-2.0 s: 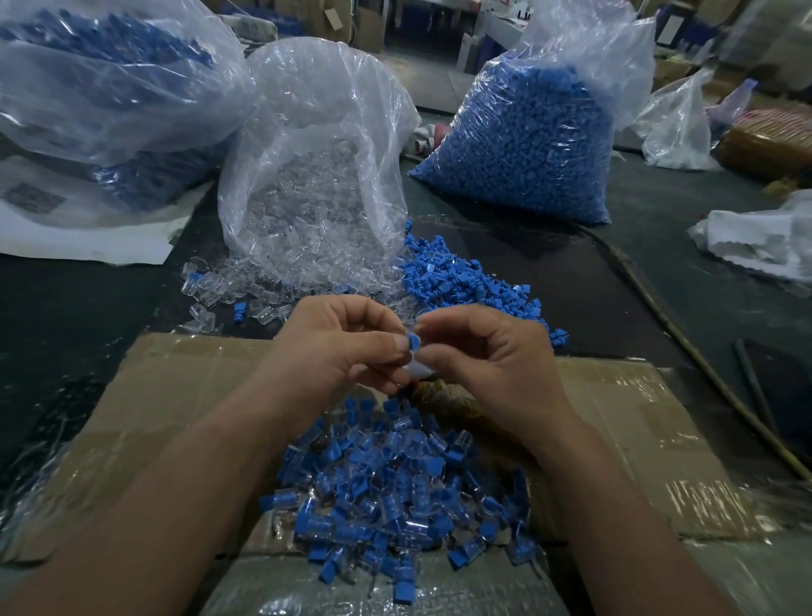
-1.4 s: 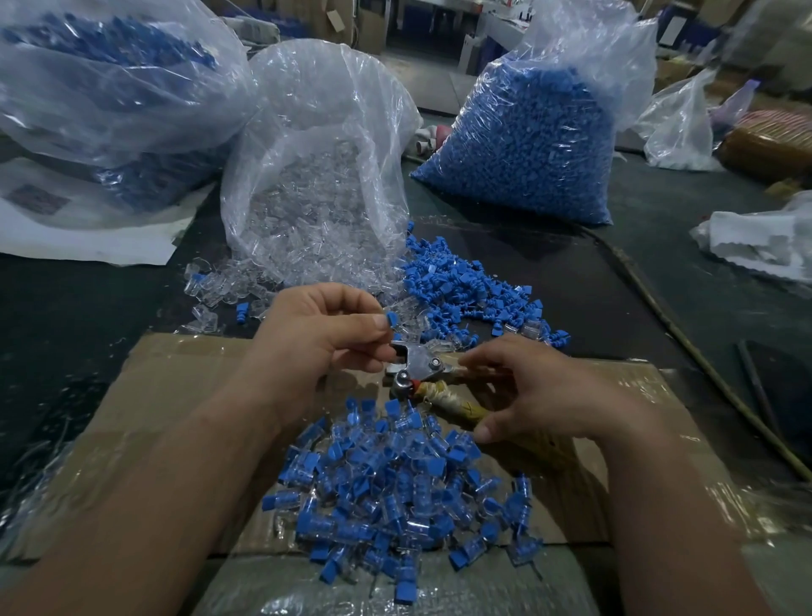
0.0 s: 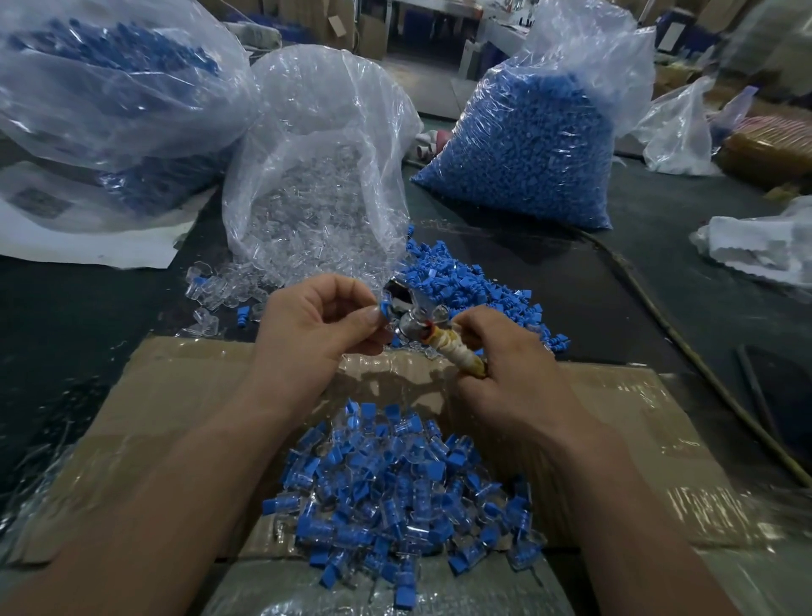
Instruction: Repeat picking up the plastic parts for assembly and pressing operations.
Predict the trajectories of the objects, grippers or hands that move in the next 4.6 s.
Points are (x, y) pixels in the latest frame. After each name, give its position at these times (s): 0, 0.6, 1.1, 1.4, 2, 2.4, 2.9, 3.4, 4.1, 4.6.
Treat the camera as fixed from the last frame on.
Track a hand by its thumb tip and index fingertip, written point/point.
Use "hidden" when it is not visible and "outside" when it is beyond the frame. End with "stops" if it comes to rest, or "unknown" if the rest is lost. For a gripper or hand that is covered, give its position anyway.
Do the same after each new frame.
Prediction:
pliers with taped handle: (445, 342) (446, 345) (454, 346) (444, 377) (445, 390) stops
blue and clear plastic assembly: (384, 310) (383, 309) (376, 300) (418, 358) hidden hidden hidden hidden hidden hidden
clear plastic housing: hidden hidden hidden hidden hidden hidden hidden hidden (369, 337) (389, 338)
left hand: (380, 317)/(382, 308) (375, 312)/(382, 308) (365, 308)/(371, 301) (406, 366)/(413, 356) (423, 389)/(430, 381) (337, 320)/(329, 298) (366, 342)/(360, 340) (362, 347)/(368, 332) (353, 338)/(376, 336) (389, 339)/(393, 340)
right hand: (444, 369)/(443, 339) (450, 369)/(440, 354) (452, 373)/(438, 333) (436, 412)/(426, 350) (436, 403)/(430, 345) (459, 344)/(457, 331) (499, 314)/(497, 321) (494, 321)/(487, 323) (488, 318)/(486, 322) (446, 330)/(438, 310)

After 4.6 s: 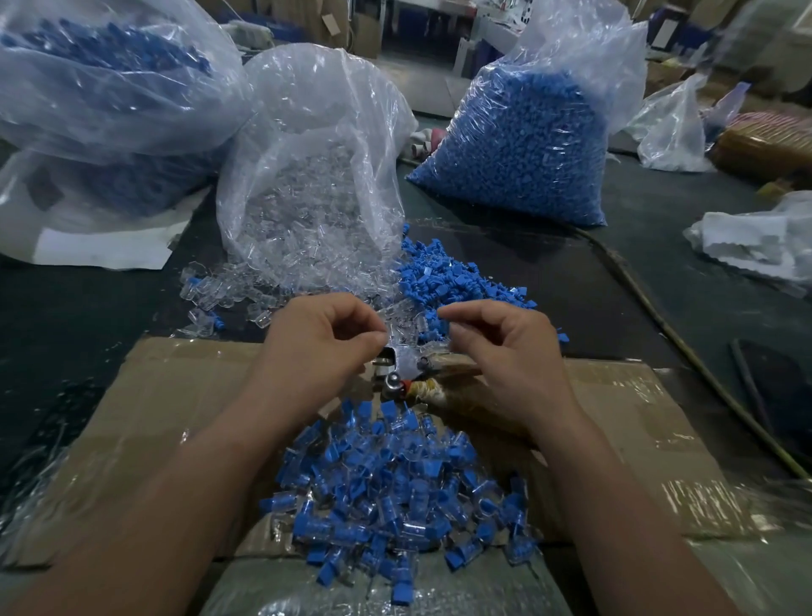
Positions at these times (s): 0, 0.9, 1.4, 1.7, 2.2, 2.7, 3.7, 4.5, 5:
pliers with taped handle: (441, 387) (441, 387) (441, 387) (441, 387) (441, 387) (442, 388) (445, 329) (440, 338) (441, 340)
clear plastic housing: (384, 335) (401, 340) (405, 346) (405, 347) (405, 345) (384, 322) (370, 304) (375, 306) (376, 309)
blue plastic insert: (445, 320) (410, 337) (413, 346) (413, 346) (410, 343) (389, 319) (374, 301) (379, 302) (379, 308)
left hand: (384, 337)/(388, 338) (405, 345)/(407, 334) (408, 359)/(415, 349) (406, 361)/(413, 353) (407, 354)/(406, 347) (382, 332)/(385, 325) (367, 307)/(370, 302) (373, 313)/(377, 307) (373, 311)/(380, 308)
right hand: (442, 327)/(433, 307) (402, 343)/(400, 312) (405, 358)/(402, 319) (409, 354)/(407, 309) (407, 357)/(409, 314) (452, 429)/(436, 341) (443, 360)/(443, 328) (441, 369)/(436, 342) (443, 373)/(444, 359)

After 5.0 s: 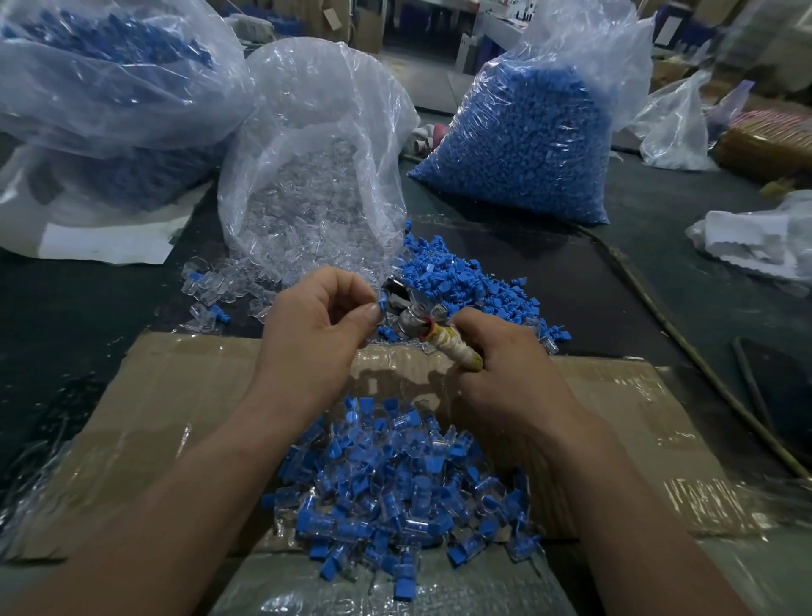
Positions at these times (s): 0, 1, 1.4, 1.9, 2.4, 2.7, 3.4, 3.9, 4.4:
pliers with taped handle: (445, 338) (458, 379) (443, 382) (447, 384) (438, 390) stops
clear plastic housing: (379, 306) (443, 398) hidden hidden hidden hidden hidden hidden hidden
blue plastic insert: (382, 305) (449, 403) hidden hidden hidden hidden hidden hidden hidden
clear plastic housing: hidden hidden hidden hidden hidden hidden (382, 322) (397, 338) (401, 345)
blue plastic insert: hidden hidden hidden hidden hidden hidden (473, 311) (411, 337) (410, 343)
left hand: (376, 308)/(383, 306) (442, 404)/(443, 393) (363, 328)/(364, 314) (331, 329)/(328, 316) (362, 319)/(375, 294) (370, 317)/(388, 294) (394, 336)/(398, 308) (400, 346)/(412, 332) (403, 354)/(424, 338)
right hand: (445, 371)/(447, 357) (430, 407)/(427, 343) (434, 417)/(429, 335) (437, 412)/(429, 337) (499, 310)/(489, 306) (490, 323)/(464, 307) (476, 308)/(468, 304) (406, 344)/(413, 335) (400, 354)/(409, 344)

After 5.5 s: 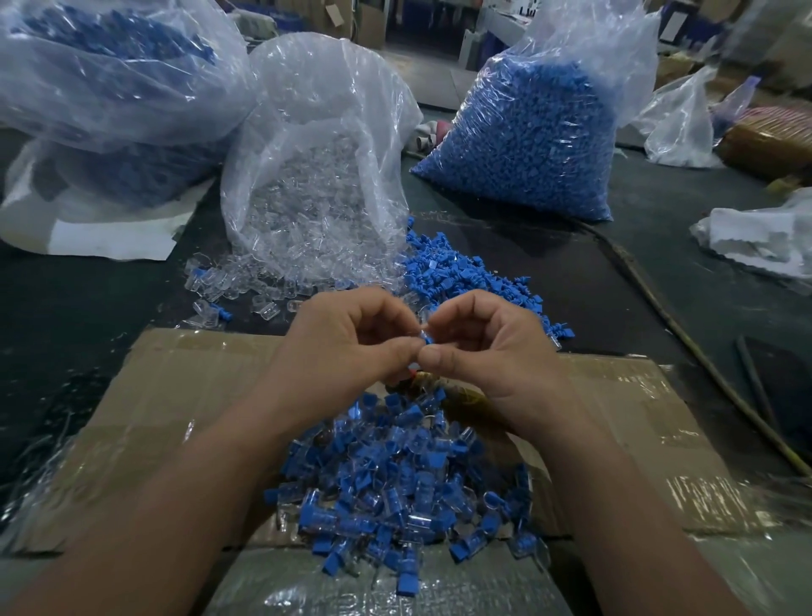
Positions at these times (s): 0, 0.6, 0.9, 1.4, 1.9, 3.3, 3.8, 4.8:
pliers with taped handle: (447, 390) (447, 390) (447, 390) (447, 390) (450, 383) (449, 330) (447, 337) (459, 364)
clear plastic housing: (420, 338) (418, 342) (415, 343) (415, 348) (384, 311) (379, 298) (382, 301) hidden
blue plastic insert: (426, 338) (424, 340) (425, 340) (420, 348) (388, 309) (383, 294) (384, 297) hidden
left hand: (425, 350)/(423, 341) (422, 353)/(426, 342) (404, 360)/(423, 346) (417, 360)/(425, 347) (388, 319)/(389, 309) (375, 303)/(379, 298) (379, 303)/(383, 301) (437, 393)/(436, 383)
right hand: (421, 370)/(428, 329) (407, 358)/(405, 322) (411, 355)/(415, 301) (409, 358)/(411, 313) (463, 410)/(452, 347) (450, 361)/(447, 330) (449, 367)/(455, 361) (448, 395)/(445, 338)

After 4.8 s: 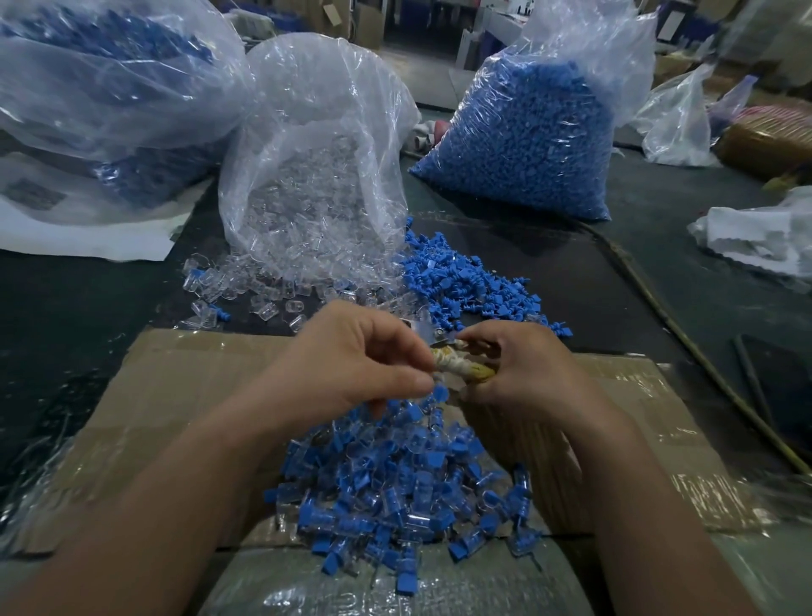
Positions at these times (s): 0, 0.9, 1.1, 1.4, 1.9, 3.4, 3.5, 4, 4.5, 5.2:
pliers with taped handle: (457, 363) (452, 380) stops
blue plastic insert: hidden hidden hidden hidden hidden hidden hidden hidden (469, 308) (409, 324)
left hand: (435, 392)/(434, 382) (312, 318)/(308, 306) (307, 302)/(304, 301) (341, 294)/(359, 266) (402, 338)/(405, 315) (400, 331)/(410, 305) (402, 332)/(412, 303) (403, 332)/(413, 306) (389, 320)/(409, 300) (400, 345)/(415, 310)
right hand: (446, 394)/(444, 337) (450, 407)/(435, 337) (458, 383)/(446, 345) (490, 319)/(479, 306) (457, 315)/(454, 323) (458, 337)/(434, 319) (456, 336)/(437, 320) (464, 333)/(441, 321) (466, 309)/(460, 305) (413, 329)/(406, 319)

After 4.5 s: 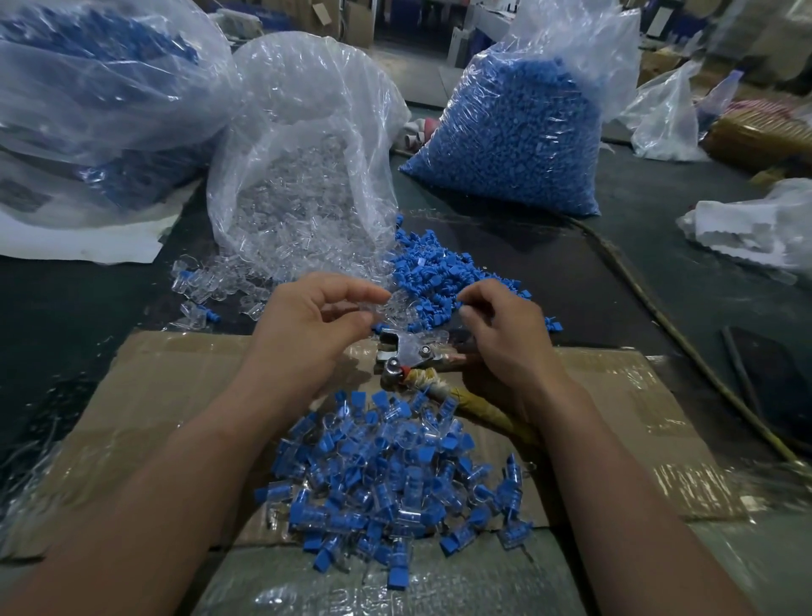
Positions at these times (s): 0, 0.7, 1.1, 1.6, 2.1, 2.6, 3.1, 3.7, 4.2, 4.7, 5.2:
pliers with taped handle: (441, 380) (441, 380) (441, 380) (441, 380) (441, 380) (441, 380) (441, 380) (442, 379) (443, 356) (451, 308) (437, 320)
clear plastic housing: (379, 307) (389, 322) (397, 319) (394, 327) (398, 335) (396, 335) (391, 329) (381, 316) (381, 314) (370, 295) (369, 293)
blue plastic insert: (459, 305) (397, 322) (405, 318) (403, 325) (404, 335) (406, 334) (396, 326) (385, 313) (384, 310) (372, 291) (371, 289)
left hand: (378, 317)/(397, 297) (390, 343)/(403, 307) (400, 331)/(401, 316) (393, 334)/(399, 322) (400, 338)/(396, 333) (394, 348)/(401, 338) (393, 335)/(391, 330) (380, 319)/(382, 315) (378, 316)/(379, 312) (366, 296)/(369, 291) (365, 294)/(368, 288)
right hand: (456, 305)/(450, 302) (402, 326)/(394, 317) (397, 325)/(399, 299) (393, 336)/(396, 307) (386, 348)/(391, 314) (399, 340)/(399, 298) (429, 332)/(437, 302) (460, 417)/(446, 343) (462, 367)/(453, 346) (443, 331)/(454, 318) (429, 351)/(429, 326)

